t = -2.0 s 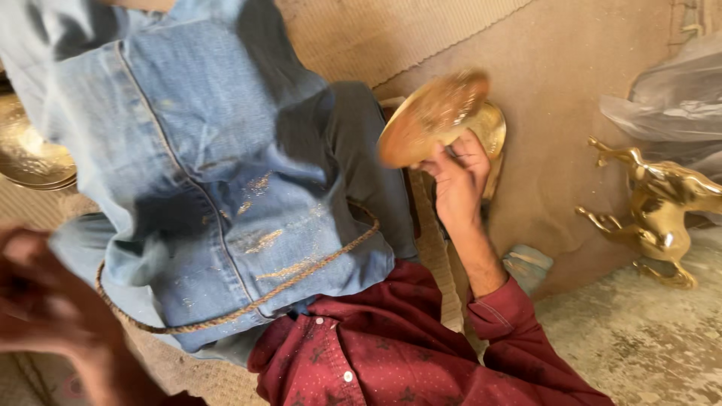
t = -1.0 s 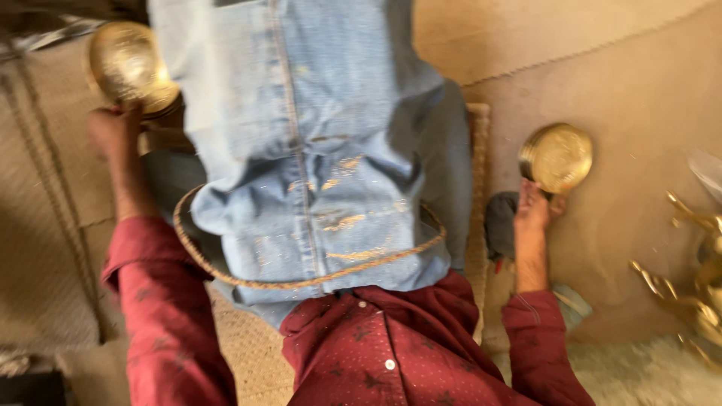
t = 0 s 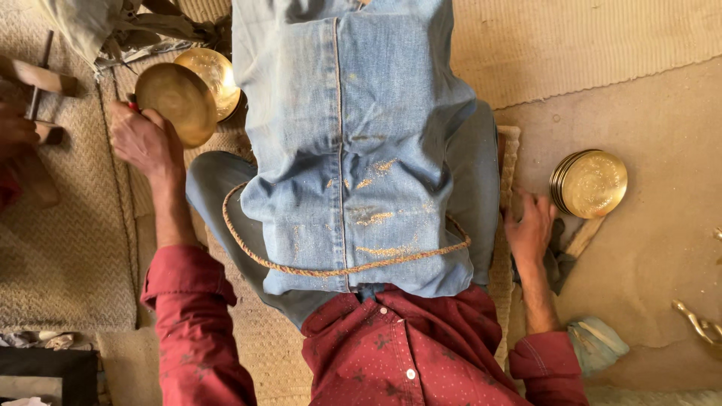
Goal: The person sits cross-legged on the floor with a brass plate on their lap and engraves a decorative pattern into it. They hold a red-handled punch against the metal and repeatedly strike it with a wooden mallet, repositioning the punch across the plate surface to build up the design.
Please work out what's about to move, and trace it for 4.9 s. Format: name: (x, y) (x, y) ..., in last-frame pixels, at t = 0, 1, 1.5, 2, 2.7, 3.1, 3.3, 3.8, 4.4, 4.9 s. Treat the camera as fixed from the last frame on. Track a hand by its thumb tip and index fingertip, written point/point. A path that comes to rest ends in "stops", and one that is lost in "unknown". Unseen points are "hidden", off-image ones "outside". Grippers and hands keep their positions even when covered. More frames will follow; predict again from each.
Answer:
engraved brass plate: (177, 104) (358, 164) (361, 183) stops
braided rope: (338, 272) (347, 273) (371, 243) (374, 144) (385, 126) (395, 137) (395, 136) (379, 148) stops
red-handled punch: (133, 106) (298, 151) (292, 250) (246, 160) (250, 176) (308, 169) (306, 174) (305, 189) (312, 196) (311, 205)
left hand: (119, 70)/(107, 62) (303, 143)/(312, 116) (309, 235)/(323, 199) (268, 157)/(253, 151) (274, 158)/(262, 136) (319, 153)/(311, 138) (308, 155)/(308, 140) (306, 170)/(301, 135) (304, 170)/(300, 147) (306, 178)/(293, 149)
right hand: (502, 190)/(517, 156) (412, 255)/(410, 244) (429, 243)/(429, 248) (507, 117)/(499, 112) (518, 77)/(517, 61) (505, 124)/(499, 116) (525, 126)/(519, 106) (468, 160)/(476, 135) (420, 192)/(433, 169) (416, 206)/(418, 128)

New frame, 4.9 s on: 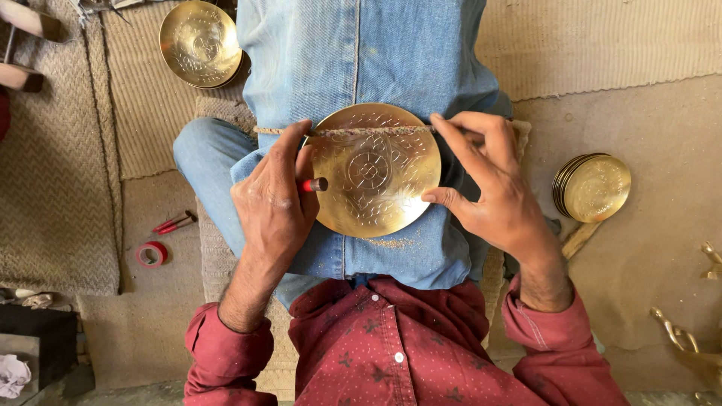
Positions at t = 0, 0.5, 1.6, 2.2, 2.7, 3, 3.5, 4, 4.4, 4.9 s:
red-handled punch: (310, 185) (308, 186) (317, 174) (380, 179) (399, 175) (397, 174) (404, 175) (439, 223) (437, 231) (437, 230)
dark wooden mallet: hidden hidden hidden (610, 160) (575, 216) (484, 145) (515, 119) (555, 207) (603, 279) (569, 263)
left hand: (308, 156)/(299, 124) (305, 160)/(302, 124) (324, 189)/(319, 156) (390, 202)/(383, 160) (392, 205)/(410, 147) (393, 197)/(402, 152) (405, 200)/(407, 146) (419, 242)/(467, 212) (413, 245)/(467, 230) (413, 247)/(467, 227)
right hand: (419, 200)/(434, 118) (420, 198)/(437, 139) (491, 204)/(503, 166) (532, 241)/(563, 213) (482, 272)/(528, 229) (428, 222)/(469, 190) (439, 185)/(493, 147) (482, 234)/(520, 213) (521, 277)/(590, 267) (526, 272)/(576, 258)

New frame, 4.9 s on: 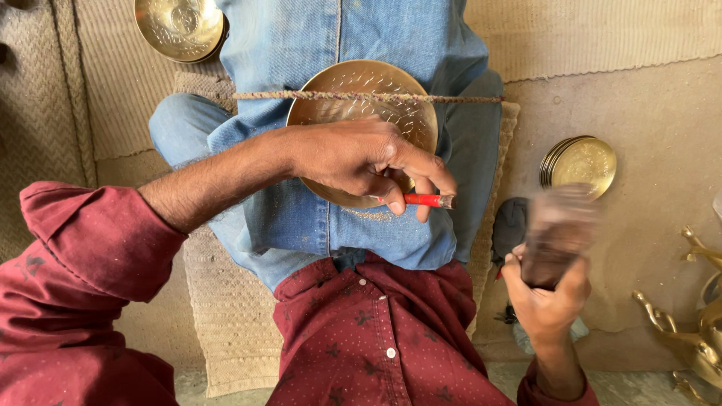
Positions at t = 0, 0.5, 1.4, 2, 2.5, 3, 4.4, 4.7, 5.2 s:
dark wooden mallet: (556, 237) (507, 224) (529, 208) (563, 224) (538, 219) (511, 215) (580, 209) (527, 207) (618, 229)
left hand: (399, 219)/(454, 195) (396, 214)/(450, 196) (404, 207)/(450, 180) (396, 200)/(451, 193) (399, 209)/(450, 195) (400, 208)/(448, 191) (397, 207)/(446, 191) (398, 198)/(445, 192) (400, 206)/(443, 186)
right hand: (513, 249)/(564, 230) (512, 249)/(549, 228) (501, 240)/(555, 199) (509, 234)/(568, 198) (513, 242)/(553, 205) (518, 245)/(549, 215) (516, 238)/(559, 210) (520, 242)/(562, 195) (533, 232)/(622, 203)

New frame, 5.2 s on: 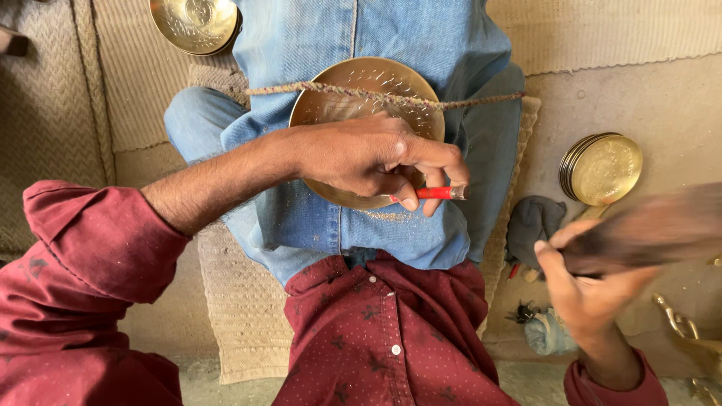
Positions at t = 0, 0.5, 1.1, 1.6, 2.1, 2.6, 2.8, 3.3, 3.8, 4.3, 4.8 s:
dark wooden mallet: (643, 237) (641, 225) (513, 208) (606, 209) (587, 210) (526, 191) (543, 210) (604, 216) (543, 212) (521, 213) (526, 198)
left hand: (414, 208)/(459, 189) (419, 208)/(465, 187) (417, 205)/(460, 187) (418, 201)/(462, 189) (415, 207)/(460, 191) (425, 200)/(466, 179) (431, 175)/(461, 187) (418, 206)/(461, 190) (429, 194)/(465, 192) (417, 202)/(461, 194) (423, 202)/(464, 188)
right hand: (551, 237)/(649, 210) (551, 250)/(658, 234) (538, 233)/(556, 208) (547, 236)/(583, 222) (550, 237)/(581, 210) (529, 233)/(563, 187) (545, 232)/(590, 215) (536, 237)/(607, 209) (538, 250)/(583, 218) (566, 239)/(573, 215) (536, 241)/(565, 204)

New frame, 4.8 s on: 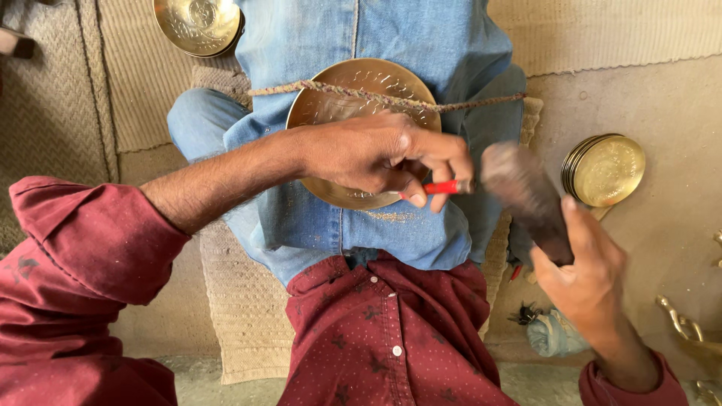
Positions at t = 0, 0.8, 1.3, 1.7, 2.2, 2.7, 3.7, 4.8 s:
red-handled punch: (441, 187) (443, 195) (443, 196) (444, 194) (410, 134) (379, 143) (391, 145) (392, 147)
dark wooden mallet: (528, 200) (529, 212) (530, 212) (535, 213) (534, 199) (478, 141) (476, 101) (474, 111)
left hand: (424, 204)/(465, 189) (422, 203)/(469, 194) (421, 207)/(466, 193) (424, 205)/(468, 197) (405, 155)/(418, 116) (386, 164)/(372, 117) (390, 163)/(389, 127) (390, 171)/(387, 125)
right hand: (538, 242)/(567, 206) (545, 236)/(579, 213) (554, 238)/(575, 219) (566, 237)/(588, 216) (539, 222)/(586, 191) (529, 170)/(532, 120) (531, 166)/(529, 77) (531, 142)/(545, 79)

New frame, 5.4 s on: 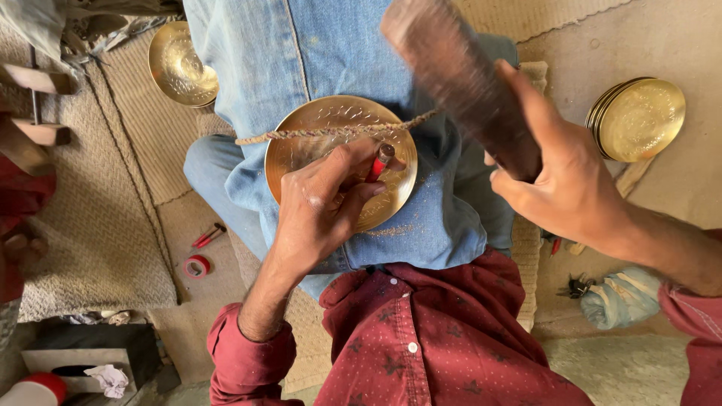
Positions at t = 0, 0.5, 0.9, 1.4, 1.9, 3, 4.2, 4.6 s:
dark wooden mallet: (465, 88) (445, 124) (467, 104) (440, 126) (477, 94) (477, 98) (474, 106) (460, 125)
right hand: (496, 163)/(512, 67) (502, 165)/(481, 88) (514, 161)/(503, 71) (497, 156)/(478, 97) (501, 165)/(524, 76) (506, 171)/(513, 78) (498, 170)/(510, 93) (502, 179)/(492, 111)

